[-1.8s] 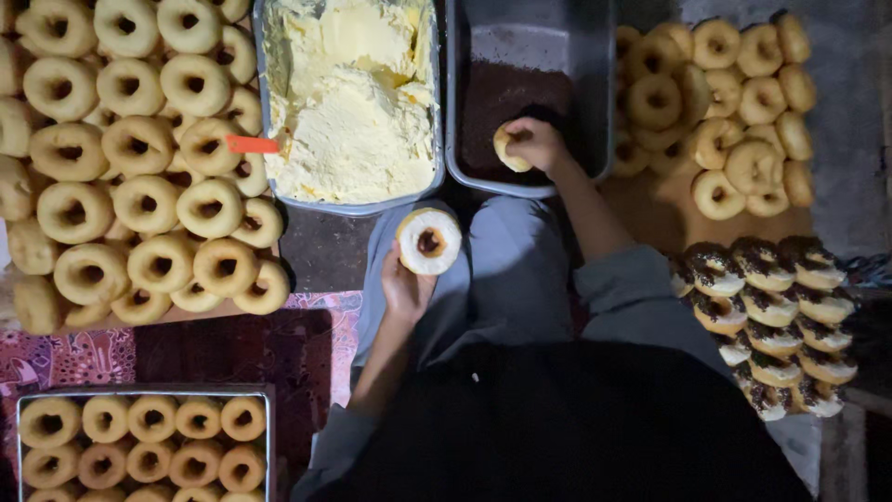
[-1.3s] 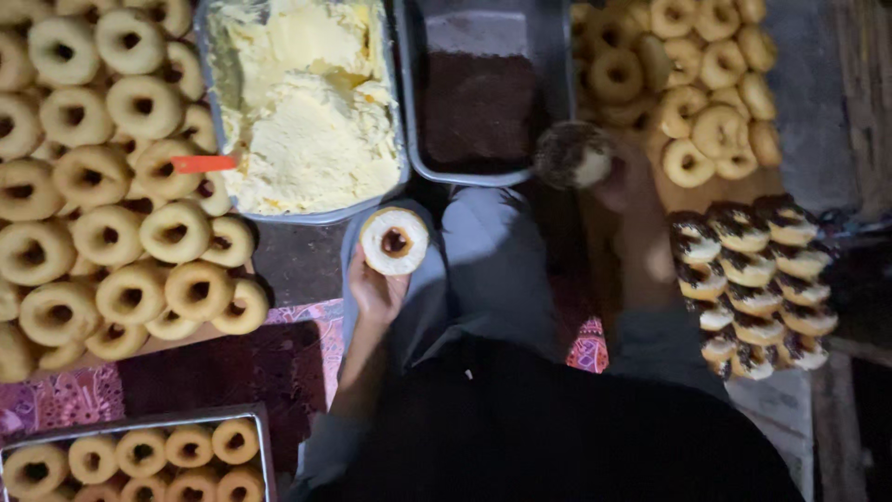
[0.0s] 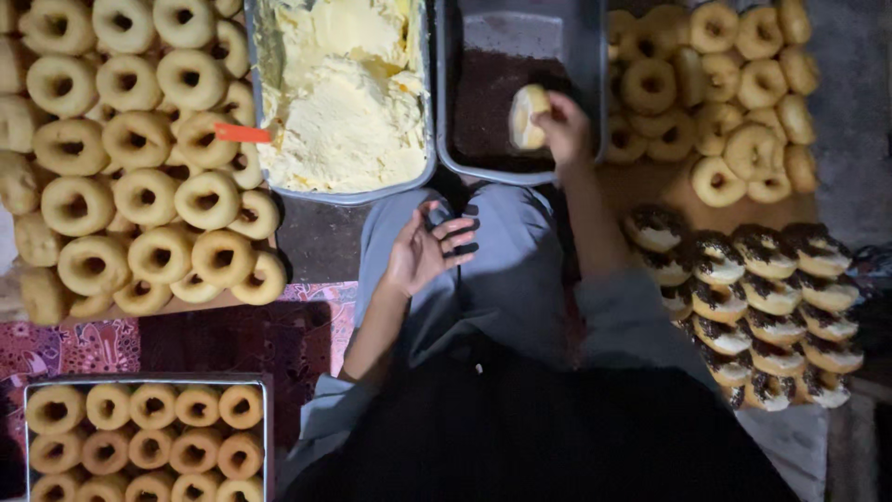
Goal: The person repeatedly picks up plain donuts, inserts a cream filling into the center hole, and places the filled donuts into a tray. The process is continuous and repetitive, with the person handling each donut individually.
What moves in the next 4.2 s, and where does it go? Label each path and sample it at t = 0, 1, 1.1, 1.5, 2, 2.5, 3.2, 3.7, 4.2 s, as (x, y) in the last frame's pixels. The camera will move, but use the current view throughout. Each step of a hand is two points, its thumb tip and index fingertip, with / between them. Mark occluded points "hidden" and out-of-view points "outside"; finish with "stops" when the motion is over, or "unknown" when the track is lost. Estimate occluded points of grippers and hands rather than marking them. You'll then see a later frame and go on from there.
ring donut with cream topping: (528, 119) (678, 193) (646, 193) stops
golden ring donut: (719, 181) (719, 181) (719, 181) (719, 181) (719, 181) (719, 180) (519, 248) (412, 202) (326, 149)
golden ring donut: (753, 151) (753, 151) (753, 151) (753, 151) (753, 151) (754, 155) (496, 212) (352, 237) (295, 254)
left hand: (415, 209)/(440, 204) (419, 216)/(442, 203) (420, 217)/(442, 204) (425, 217)/(446, 203) (432, 220)/(451, 205) (433, 223)/(449, 206) (482, 233)/(478, 201) (334, 234)/(349, 211) (290, 252)/(297, 228)
right hand: (522, 134)/(524, 117) (700, 197)/(700, 184) (685, 192)/(687, 178) (701, 196)/(719, 190) (698, 188)/(724, 176) (704, 185)/(735, 166) (517, 256)/(543, 194) (414, 230)/(423, 199) (332, 168)/(322, 149)

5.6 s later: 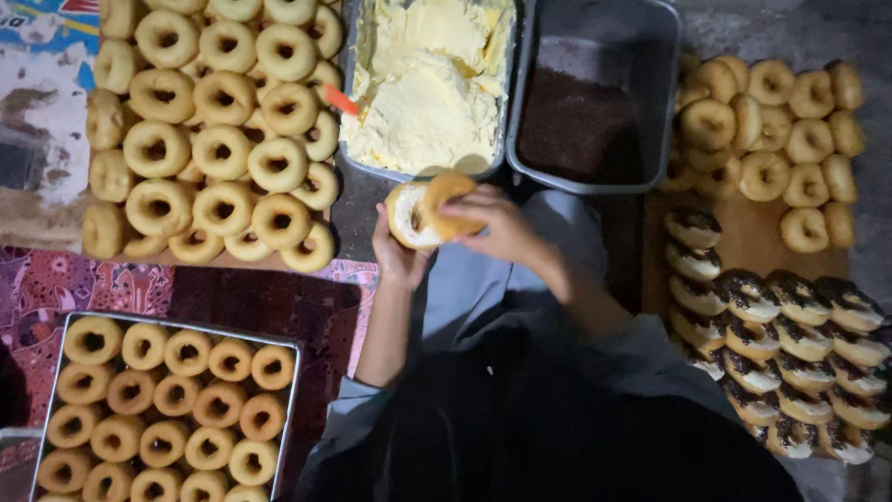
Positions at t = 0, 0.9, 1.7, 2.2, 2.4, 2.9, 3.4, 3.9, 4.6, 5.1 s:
golden ring donut: (452, 205) (549, 131) (770, 267) (749, 278) stops
golden ring donut: (414, 216) (465, 238) (466, 234) (523, 261) (546, 263) (549, 134) (654, 189) (755, 236) (743, 243) (743, 243)
golden ring donut: (804, 230) (804, 230) (804, 230) (804, 230) (804, 230) (804, 230) (804, 230) (804, 230) (804, 230) (826, 236)
golden ring donut: (839, 224) (839, 224) (839, 224) (839, 224) (839, 224) (839, 224) (839, 224) (839, 224) (839, 224) (849, 242)
left hand: (377, 205)/(413, 190) (422, 227)/(455, 227) (425, 224)/(460, 211) (498, 235)/(525, 236) (527, 219)/(547, 231) (463, 211)/(484, 203) (461, 207)/(486, 199) (464, 204)/(490, 195) (473, 211)/(498, 203) (479, 210)/(503, 202)
right hand: (453, 235)/(441, 202) (544, 147)/(546, 126) (786, 286)/(789, 273) (709, 241)/(694, 238) (579, 228)/(562, 224) (546, 144)/(545, 128) (686, 196)/(676, 185) (781, 243)/(794, 238) (814, 250)/(830, 236) (807, 252)/(831, 243)

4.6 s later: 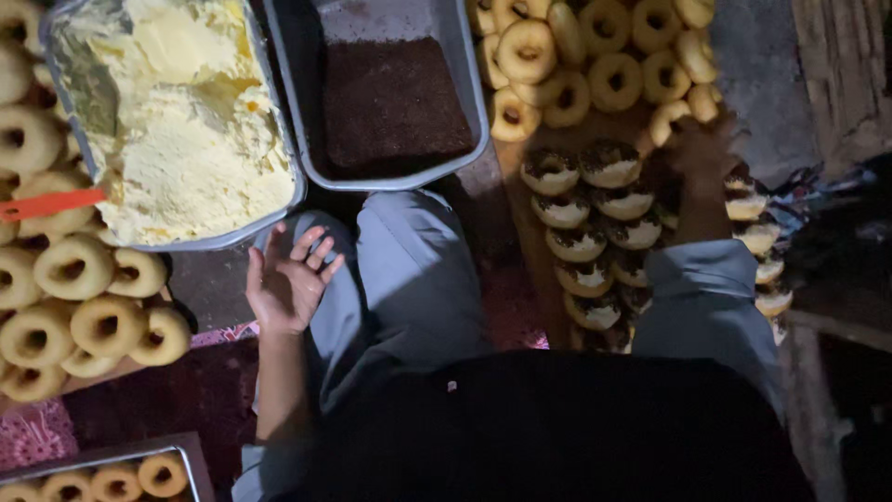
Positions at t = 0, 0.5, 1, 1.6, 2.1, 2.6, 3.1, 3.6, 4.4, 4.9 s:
golden ring donut: (670, 123) (681, 118) (358, 349) (174, 333) (154, 231) (162, 252) (194, 298) (227, 280) (235, 253) (355, 94)
golden ring donut: (704, 103) (708, 115) (334, 301) (169, 310) (152, 304) (159, 304) (171, 300) (166, 298) (233, 290) (254, 283)
left hand: (250, 250)/(283, 226) (256, 246)/(288, 223) (323, 257)/(357, 219) (155, 300)/(186, 266) (130, 309)/(163, 270) (138, 296)/(171, 264) (152, 290)/(193, 255) (181, 297)/(197, 258) (211, 273)/(252, 245) (228, 279)/(265, 255)
right hand: (679, 133)/(692, 113) (673, 138)/(693, 121) (366, 347)/(361, 308) (229, 351)/(184, 332) (181, 261)/(156, 242) (187, 281)/(159, 262) (228, 317)/(177, 303) (229, 301)/(235, 263) (250, 306)/(212, 270) (343, 100)/(343, 65)

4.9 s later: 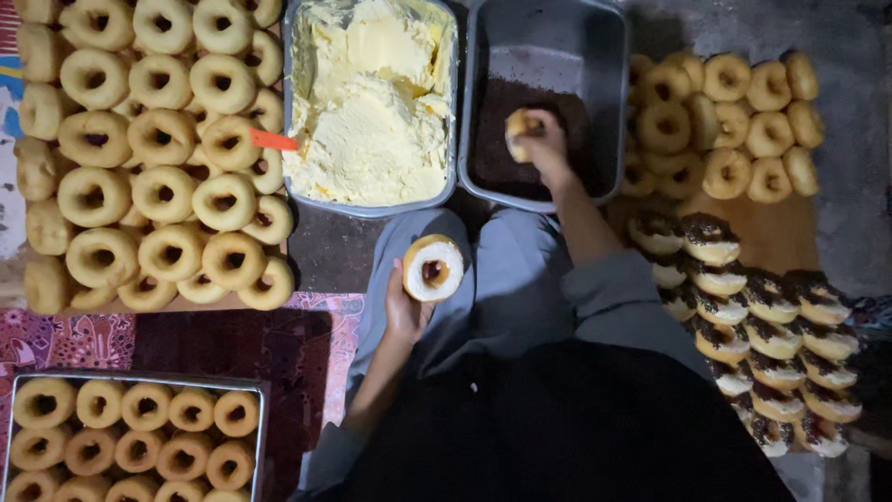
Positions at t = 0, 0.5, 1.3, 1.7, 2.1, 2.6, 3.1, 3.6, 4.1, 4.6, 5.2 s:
golden ring donut: (524, 135) (560, 163) (775, 258) (770, 264) stops
golden ring donut: (432, 268) (421, 268) (423, 268) (440, 270) (508, 257) (520, 142) (679, 231) (804, 238) (764, 230) stops
golden ring donut: (769, 180) (769, 180) (769, 180) (769, 180) (769, 180) (769, 180) (769, 180) (769, 180) (769, 180) (769, 180) (821, 194)
golden ring donut: (800, 170) (800, 170) (800, 170) (800, 170) (800, 170) (800, 170) (800, 170) (800, 170) (800, 170) (800, 170) (846, 192)
left hand: (392, 259)/(425, 247) (383, 260)/(417, 249) (392, 262)/(425, 246) (413, 260)/(448, 250) (461, 245)/(480, 251) (431, 242)/(452, 239) (432, 241)/(455, 236) (456, 240)/(481, 234) (483, 247)/(505, 241) (486, 248)/(506, 244) (497, 247)/(520, 243)
right hand: (515, 137)/(524, 111) (588, 155)/(577, 143) (807, 264)/(814, 261) (769, 249)/(776, 247) (530, 231)/(504, 223) (510, 163)/(510, 145) (715, 222)/(703, 212) (836, 236)/(838, 233) (790, 237)/(807, 251) (759, 220)/(780, 202) (780, 214)/(803, 209)

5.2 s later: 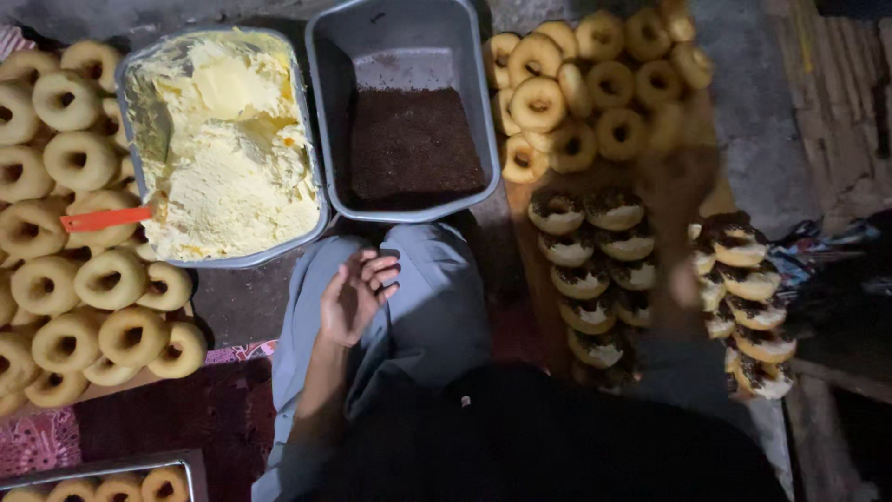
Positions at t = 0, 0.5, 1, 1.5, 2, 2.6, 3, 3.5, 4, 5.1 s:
golden ring donut: (666, 131) (403, 333) (277, 314) (196, 213) (203, 220) (221, 286) (247, 292) (252, 296) (246, 281) (388, 154)
golden ring donut: (697, 123) (363, 327) (242, 326) (211, 300) (221, 291) (225, 292) (223, 294) (224, 295) (265, 290) (337, 281)
left hand: (341, 262)/(372, 251) (338, 299)/(378, 271) (242, 320)/(213, 298) (161, 311)/(197, 280) (186, 306)/(203, 279) (187, 294)/(219, 267) (208, 311)/(229, 284) (207, 317)/(228, 268) (222, 292)/(260, 263) (302, 276)/(335, 261)
right hand: (642, 159)/(665, 148) (397, 331)/(405, 305) (281, 306)/(287, 292) (204, 244)/(181, 229) (215, 255)/(192, 239) (263, 307)/(217, 288) (292, 283)/(278, 279) (272, 312)/(266, 279) (270, 302)/(255, 274) (409, 148)/(403, 132)

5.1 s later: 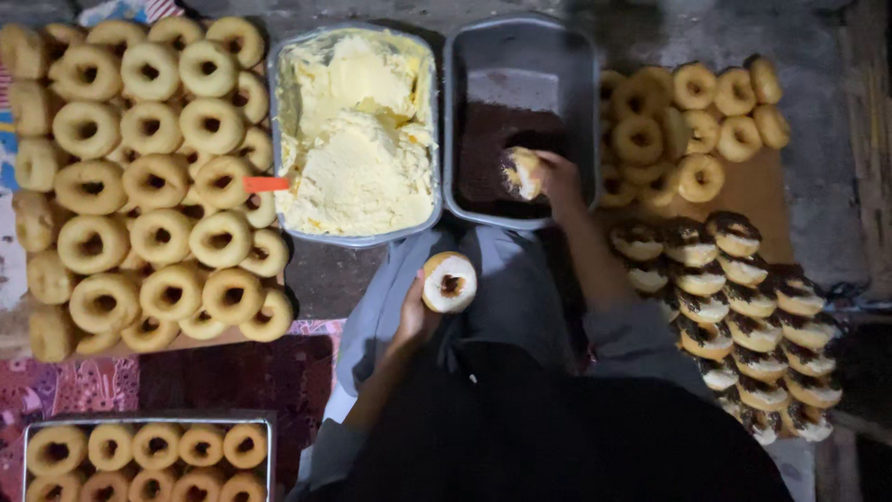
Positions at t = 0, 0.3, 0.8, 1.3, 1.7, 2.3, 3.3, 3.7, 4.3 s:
golden ring donut: (523, 173) (661, 230) (819, 265) (804, 260) (801, 270) stops
golden ring donut: (447, 282) (440, 279) (440, 271) (452, 275) (507, 305) (487, 173) (829, 250) (789, 234) (790, 250)
left hand: (417, 272)/(445, 263) (408, 269)/(435, 260) (411, 263)/(437, 252) (425, 266)/(453, 254) (486, 268)/(506, 280) (431, 259)/(452, 256) (446, 257)/(470, 251) (452, 256)/(476, 250) (453, 258)/(476, 251)
right hand: (536, 170)/(531, 154) (694, 237)/(685, 232) (857, 273)/(838, 260) (835, 247)/(822, 242) (534, 269)/(508, 266) (484, 187)/(482, 165) (857, 253)/(855, 246) (816, 224)/(819, 227) (728, 193)/(739, 194)

